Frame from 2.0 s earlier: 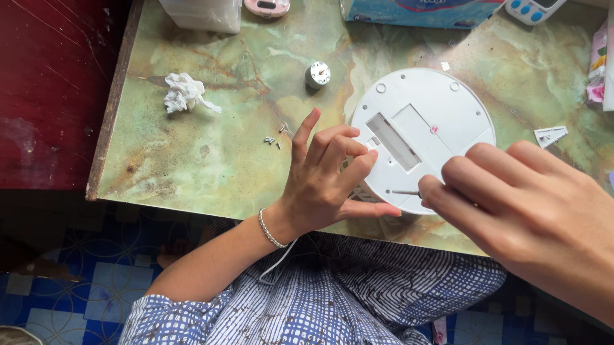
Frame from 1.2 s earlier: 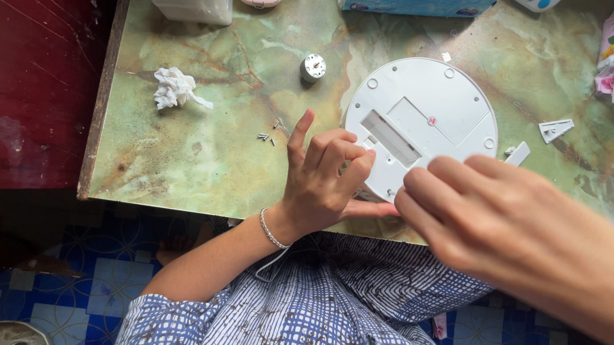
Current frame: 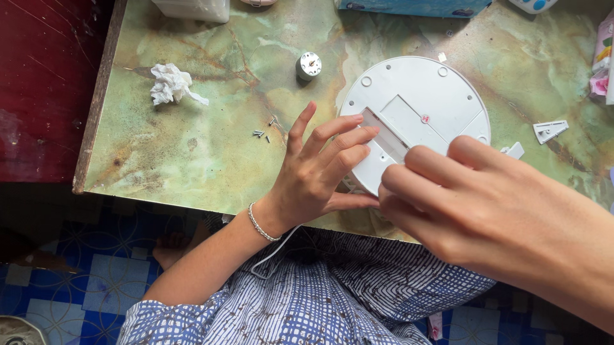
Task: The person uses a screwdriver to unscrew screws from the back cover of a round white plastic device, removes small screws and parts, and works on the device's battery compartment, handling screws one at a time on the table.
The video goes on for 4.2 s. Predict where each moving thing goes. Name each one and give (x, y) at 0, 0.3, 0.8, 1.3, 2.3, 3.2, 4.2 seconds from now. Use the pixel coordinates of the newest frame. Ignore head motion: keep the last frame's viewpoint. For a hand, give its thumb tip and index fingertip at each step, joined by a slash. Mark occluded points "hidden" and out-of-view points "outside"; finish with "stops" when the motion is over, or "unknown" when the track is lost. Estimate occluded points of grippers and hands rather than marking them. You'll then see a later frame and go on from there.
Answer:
small black-handled screwdriver: (400, 194) (403, 193) (407, 191) (394, 191) (407, 190) hidden (427, 183)
right hand: (430, 221)/(395, 188) (430, 214)/(410, 188) (424, 209)/(447, 201) (449, 220)/(416, 183) (424, 209)/(440, 195) (431, 227)/(397, 191) (441, 211)/(451, 192)

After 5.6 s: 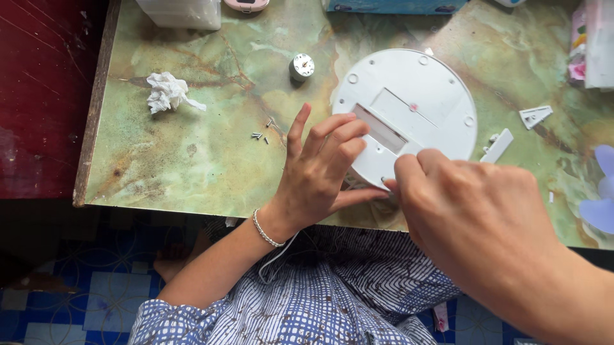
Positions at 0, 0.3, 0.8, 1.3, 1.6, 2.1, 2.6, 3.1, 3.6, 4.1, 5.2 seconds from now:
round white plastic device: (404, 121) (393, 122) (392, 122) stops
small black-handled screwdriver: hidden (404, 184) (426, 183) (449, 181) (452, 191) (449, 184) (442, 180) (435, 176) (446, 177) hidden (450, 179)
left hand: (383, 193)/(360, 144) (390, 201)/(374, 143) (406, 197)/(385, 153) (402, 206)/(382, 150) (387, 203)/(378, 132) (388, 200)/(380, 141) (389, 199)/(373, 152) stops
right hand: (416, 197)/(428, 189) (434, 201)/(435, 183) (455, 205)/(460, 196) (445, 190)/(477, 186) (472, 214)/(471, 189) (475, 213)/(446, 173) (471, 206)/(465, 189) (446, 194)/(466, 183) (476, 203)/(448, 171) (468, 202)/(456, 179) (473, 212)/(444, 177)

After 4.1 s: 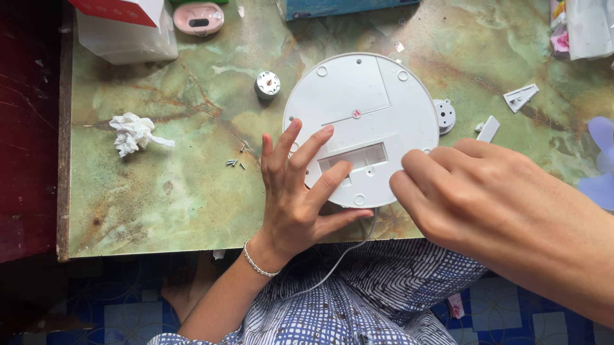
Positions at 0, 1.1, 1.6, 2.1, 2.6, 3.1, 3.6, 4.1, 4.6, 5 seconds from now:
round white plastic device: (361, 130) (359, 131) (358, 128) (355, 137) (360, 136) (360, 136) (360, 136) (398, 145) (401, 132) (401, 130)
small black-handled screwdriver: hidden (427, 189) (422, 190) (418, 191) (482, 130) (464, 134) (475, 139) (480, 103) (491, 102) (490, 100)
small silver screw: hidden hidden hidden hidden hidden hidden (255, 157) (344, 222) hidden hidden
left hand: (371, 214)/(347, 168) (370, 214)/(347, 169) (369, 213)/(346, 167) (367, 217)/(342, 172) (238, 159)/(232, 152) (241, 154)/(234, 154) (257, 159)/(249, 155) (342, 218)/(329, 209) (379, 216)/(387, 199) (382, 213)/(386, 200)
right hand: (450, 209)/(435, 187) (455, 221)/(420, 188) (449, 204)/(434, 185) (412, 204)/(445, 196) (480, 126)/(483, 128) (457, 134)/(462, 132) (474, 143)/(477, 139) (472, 122)/(485, 98) (482, 119)/(501, 104) (484, 116)/(498, 104)

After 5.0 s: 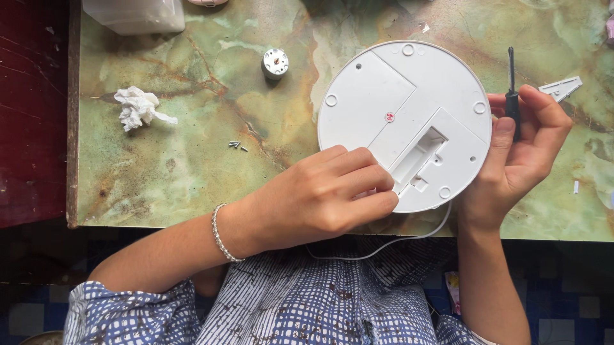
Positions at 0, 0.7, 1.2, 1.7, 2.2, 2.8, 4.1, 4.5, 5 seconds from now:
round white plastic device: (405, 127) (404, 128) (398, 131) (399, 133) (398, 133) (397, 135) (399, 144) stops
small black-handled screwdriver: (511, 97) (515, 99) (503, 158) (446, 188) (428, 196) (418, 201) (406, 206) (428, 207) (426, 207)
small silver screw: hidden hidden (378, 204) (381, 202) (378, 202) hidden (376, 217) hidden hidden
left hand: (375, 214)/(380, 201) (362, 209)/(377, 193) (363, 210)/(374, 193) (356, 212)/(375, 202) (355, 210)/(371, 201) (360, 211)/(374, 196) (403, 228)/(411, 188) (406, 219)/(418, 200) (394, 210)/(411, 195)
right hand: (502, 115)/(521, 102) (511, 121)/(533, 111) (499, 171)/(525, 175) (468, 188)/(522, 171) (438, 197)/(497, 181) (413, 199)/(472, 186) (410, 196)/(439, 189) (395, 197)/(449, 185) (403, 204)/(424, 192)

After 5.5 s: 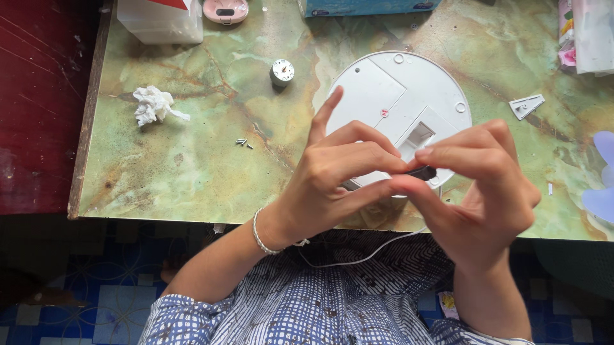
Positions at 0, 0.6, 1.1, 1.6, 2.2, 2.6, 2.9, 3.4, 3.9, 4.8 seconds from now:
small black-handled screwdriver: (418, 173) (419, 181) (396, 180) (412, 180) (394, 183) (400, 177) (413, 186) hidden hidden hidden
left hand: (398, 189)/(406, 171) (400, 204)/(400, 172) (393, 192)/(403, 173) (402, 193)/(400, 180) (393, 191)/(403, 179) (403, 196)/(397, 168) (394, 191)/(408, 178) (388, 189)/(395, 176) (386, 188)/(386, 176) (381, 193)/(386, 180)
right hand: (390, 179)/(432, 154) (383, 175)/(424, 161) (397, 179)/(412, 157) (385, 183)/(420, 168) (400, 180)/(409, 161) (393, 174)/(419, 160) (386, 178)/(431, 177) (412, 192)/(386, 159) (434, 218)/(382, 161) (437, 207)/(406, 178)

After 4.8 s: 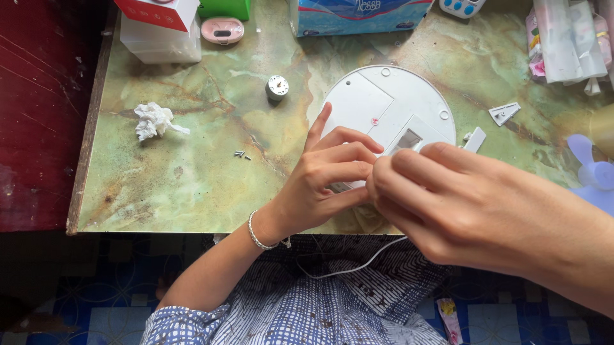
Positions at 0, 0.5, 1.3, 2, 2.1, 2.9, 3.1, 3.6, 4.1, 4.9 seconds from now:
round white plastic device: (387, 131) (390, 134) (399, 128) stops
small black-handled screwdriver: hidden hidden hidden (384, 190) (385, 185) (400, 175) (399, 175) (404, 172) (389, 178) (375, 184)
left hand: (375, 195)/(379, 183) (373, 193)/(376, 187) (389, 185)/(378, 176) (382, 191)/(381, 187) (382, 190)/(387, 183) (388, 177)/(393, 165) (389, 178)/(393, 172) (389, 180)/(392, 175) (385, 186)/(388, 180) (376, 188)/(381, 182)
right hand: (427, 204)/(397, 178) (439, 203)/(423, 182) (393, 195)/(389, 172) (384, 198)/(385, 182) (377, 191)/(384, 173) (379, 178)/(388, 152) (390, 188)/(381, 165) (385, 170)/(397, 162) (367, 184)/(377, 157) (365, 175)/(374, 170)

